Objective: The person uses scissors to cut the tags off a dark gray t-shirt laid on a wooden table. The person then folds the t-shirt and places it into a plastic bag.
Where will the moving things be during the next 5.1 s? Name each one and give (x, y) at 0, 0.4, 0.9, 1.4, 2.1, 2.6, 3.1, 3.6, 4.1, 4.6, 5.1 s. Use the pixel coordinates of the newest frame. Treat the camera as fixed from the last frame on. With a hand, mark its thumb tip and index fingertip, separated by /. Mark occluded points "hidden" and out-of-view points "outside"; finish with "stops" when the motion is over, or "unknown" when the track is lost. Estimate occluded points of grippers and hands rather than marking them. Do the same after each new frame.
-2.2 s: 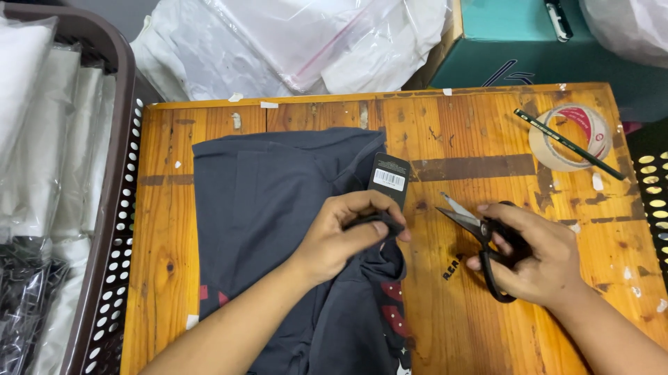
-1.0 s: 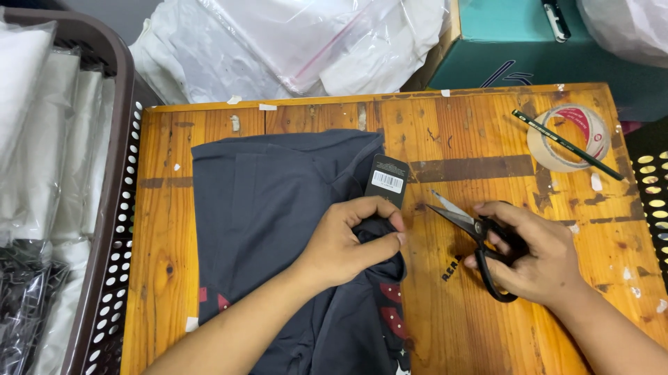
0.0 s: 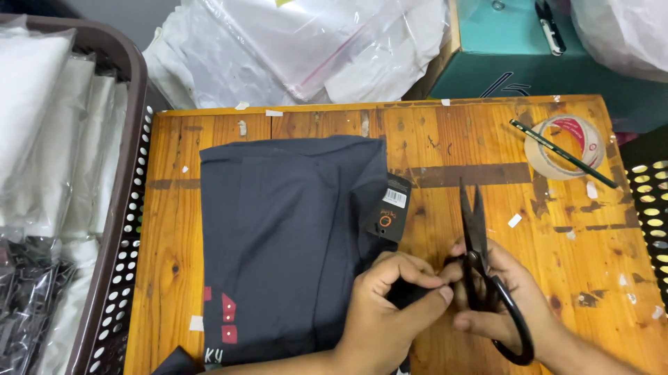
black scissors: (479, 260) (485, 258) (492, 247) (489, 248) (494, 240) (486, 246) (484, 249) (504, 231) (503, 239) (498, 237) (495, 236)
dark gray t-shirt: (292, 255) (299, 266) (305, 268) (304, 264) (306, 258) (304, 259) (304, 260) (306, 262) stops
left hand: (449, 291)/(433, 292) (454, 297)/(449, 293) (452, 297)/(455, 286) (445, 292)/(448, 294) (437, 299)/(448, 288) (445, 293)/(443, 299) (440, 286)/(441, 299) (451, 300)/(453, 282) (443, 283)/(441, 289) (423, 268)/(433, 251) (470, 318)/(474, 274)
right hand: (456, 326)/(455, 253) (451, 303)/(459, 253) (458, 298)/(461, 246) (457, 299)/(459, 249) (462, 290)/(463, 239) (459, 295)/(458, 248) (456, 299)/(455, 250) (479, 279)/(472, 230) (464, 288)/(467, 235) stops

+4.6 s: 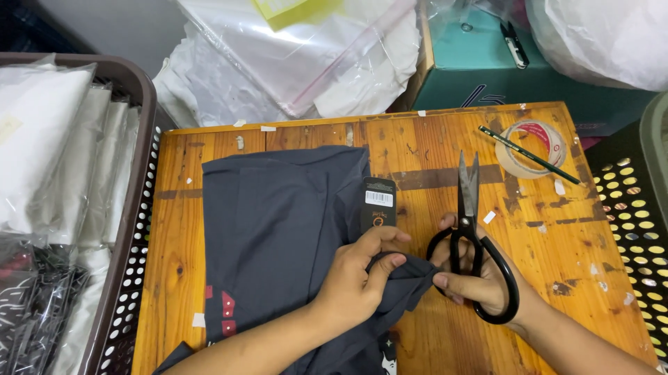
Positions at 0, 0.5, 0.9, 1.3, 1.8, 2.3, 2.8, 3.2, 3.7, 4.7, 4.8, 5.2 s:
black scissors: (468, 227) (464, 226) (468, 228) (466, 234) (479, 231) (468, 251) (455, 254) (468, 248) (454, 267) (472, 248) (459, 265) (460, 267)
left hand: (399, 255)/(408, 240) (434, 292)/(440, 256) (426, 276)/(431, 265) (425, 278)/(431, 266) (428, 282)/(432, 272) (426, 281)/(421, 273) (425, 283)/(422, 281) (425, 277)/(428, 273) (426, 281)/(429, 279) (418, 278)/(423, 277) stops
right hand: (437, 275)/(438, 226) (438, 274)/(437, 225) (443, 265)/(437, 227) (437, 278)/(437, 235) (435, 277)/(449, 230) (431, 284)/(448, 237) (431, 279)/(443, 237) (439, 274)/(448, 235) (434, 281)/(441, 245) (443, 269)/(450, 231) (433, 284)/(443, 239) (436, 281)/(445, 244)

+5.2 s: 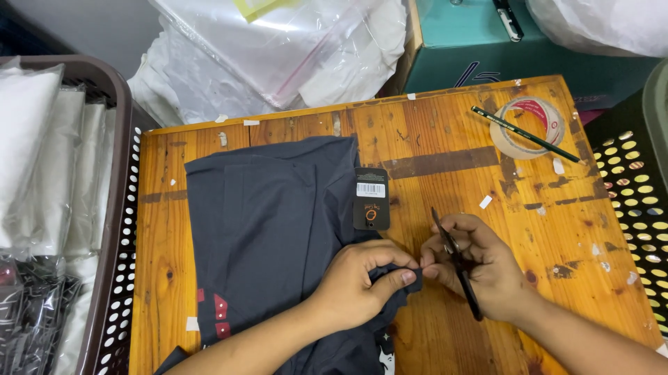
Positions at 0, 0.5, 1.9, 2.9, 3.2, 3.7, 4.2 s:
black scissors: (455, 257) (466, 247) (469, 265) (466, 276) (466, 276) (462, 275) (481, 252)
left hand: (414, 270)/(419, 272) (408, 268)/(419, 268) (389, 240)/(394, 242) (384, 238)/(395, 237) (385, 238)/(396, 237) (382, 236)/(394, 236) (373, 229)/(383, 232)
right hand: (430, 272)/(439, 234) (436, 262)/(445, 228) (455, 307)/(432, 246) (460, 296)/(445, 289) (460, 297)/(445, 290) (459, 298)/(445, 290) (468, 276)/(460, 250)

